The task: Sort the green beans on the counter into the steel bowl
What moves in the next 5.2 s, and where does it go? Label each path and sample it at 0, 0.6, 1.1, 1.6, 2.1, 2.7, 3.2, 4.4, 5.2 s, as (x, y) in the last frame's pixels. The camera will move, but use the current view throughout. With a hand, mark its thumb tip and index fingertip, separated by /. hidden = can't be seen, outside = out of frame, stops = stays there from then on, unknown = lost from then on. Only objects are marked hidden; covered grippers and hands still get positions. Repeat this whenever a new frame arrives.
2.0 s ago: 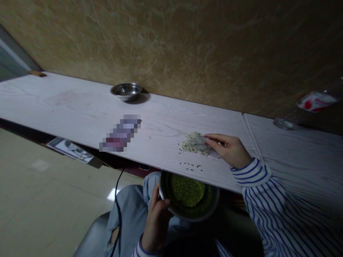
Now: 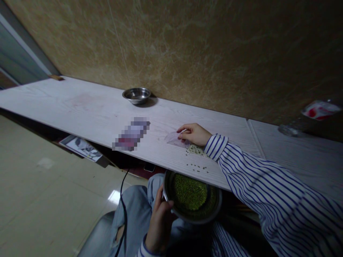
clear plastic protractor: (177, 139) (175, 144) (175, 148) (179, 156) (205, 153) (206, 156) (206, 155) (212, 161) (203, 162)
right hand: (178, 137)/(176, 134) (177, 141)/(174, 138) (176, 145)/(172, 142) (178, 152)/(174, 151) (203, 148)/(198, 145) (206, 150)/(199, 147) (205, 149)/(199, 146) (211, 154)/(205, 150) (203, 158)/(199, 153)

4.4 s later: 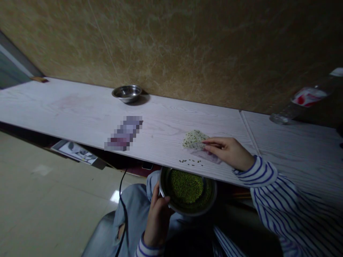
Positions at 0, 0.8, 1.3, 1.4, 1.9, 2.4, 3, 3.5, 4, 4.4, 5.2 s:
steel bowl of green mung beans: (188, 191) (188, 192) (186, 191) (190, 196) (184, 193) (189, 192) (195, 193) (196, 193) (195, 193) (196, 193) (199, 195)
clear plastic protractor: (206, 154) (198, 156) (190, 168) (197, 160) (227, 153) (226, 133) (224, 144) (208, 139) (212, 137) (211, 149) (204, 139)
left hand: (168, 194)/(163, 174) (168, 195)/(163, 175) (167, 197)/(163, 176) (168, 200)/(165, 179) (167, 198)/(163, 180) (171, 193)/(164, 176) (177, 191)/(170, 175) (177, 192)/(170, 175) (177, 193)/(168, 175) (177, 192)/(169, 176) (181, 193)/(172, 176)
right hand: (205, 148)/(199, 144) (197, 152)/(194, 147) (188, 161)/(182, 158) (195, 155)/(190, 151) (222, 146)/(218, 141) (224, 129)/(226, 125) (222, 139)/(220, 136) (207, 133)/(204, 129) (211, 131)/(207, 127) (208, 147)/(201, 142) (205, 135)/(198, 133)

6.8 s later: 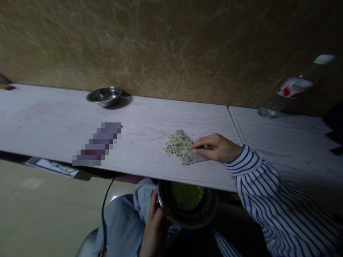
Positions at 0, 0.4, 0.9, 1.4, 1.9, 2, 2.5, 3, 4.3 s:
clear plastic protractor: (196, 156) (197, 157) (206, 154) (206, 156) (218, 154) (212, 160) (213, 162) (204, 164) (198, 162)
right hand: (195, 151)/(187, 150) (197, 151)/(189, 150) (207, 149)/(200, 148) (205, 151)/(199, 151) (214, 148)/(211, 146) (208, 156)/(207, 152) (209, 157)/(209, 153) (202, 160)/(198, 158) (197, 157)/(192, 156)

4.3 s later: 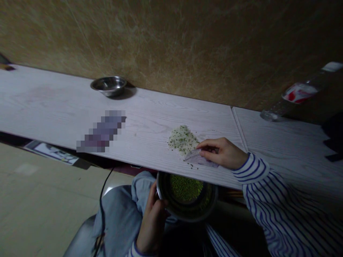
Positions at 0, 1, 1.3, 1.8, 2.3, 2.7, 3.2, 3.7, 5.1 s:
clear plastic protractor: (200, 158) (208, 161) (188, 167) (187, 161) (193, 142) (183, 135) (173, 140) (187, 133) (180, 139)
pile of rice mixed with mung beans: (183, 140) (183, 140) (183, 140) (183, 140) (182, 137) (180, 137) (182, 131) (184, 137) (181, 138)
right hand: (200, 153)/(195, 151) (206, 154)/(200, 151) (188, 163)/(182, 159) (190, 154)/(184, 150) (190, 135)/(185, 133) (185, 131)/(181, 126) (175, 139)/(169, 137) (191, 128)/(187, 124) (182, 134)/(176, 132)

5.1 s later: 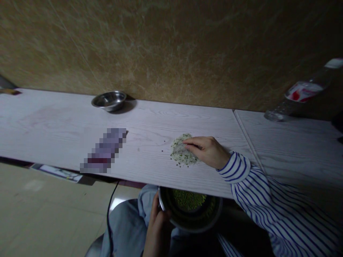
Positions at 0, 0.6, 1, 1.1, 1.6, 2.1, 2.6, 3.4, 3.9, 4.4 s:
clear plastic protractor: (184, 151) (182, 154) (189, 158) (192, 160) (198, 165) (199, 164) (196, 164) (192, 164) stops
right hand: (185, 145)/(179, 143) (185, 150)/(177, 148) (190, 153)/(182, 151) (193, 154)/(186, 153) (198, 159)/(192, 159) (200, 157)/(194, 157) (197, 159)/(192, 158) (193, 158)/(187, 157) stops

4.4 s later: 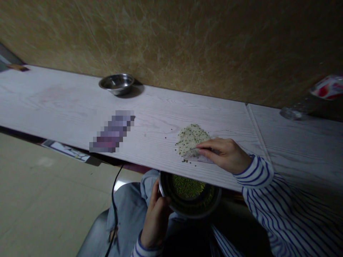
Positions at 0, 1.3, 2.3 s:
clear plastic protractor: (199, 154) (199, 158) (192, 150)
right hand: (200, 149)/(193, 148) (200, 152)/(194, 151) (192, 146)/(186, 143)

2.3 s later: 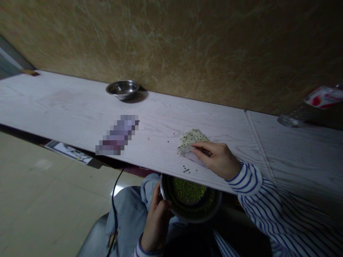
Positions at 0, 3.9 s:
clear plastic protractor: (193, 154) (166, 146)
right hand: (194, 150)/(188, 147) (163, 142)/(159, 139)

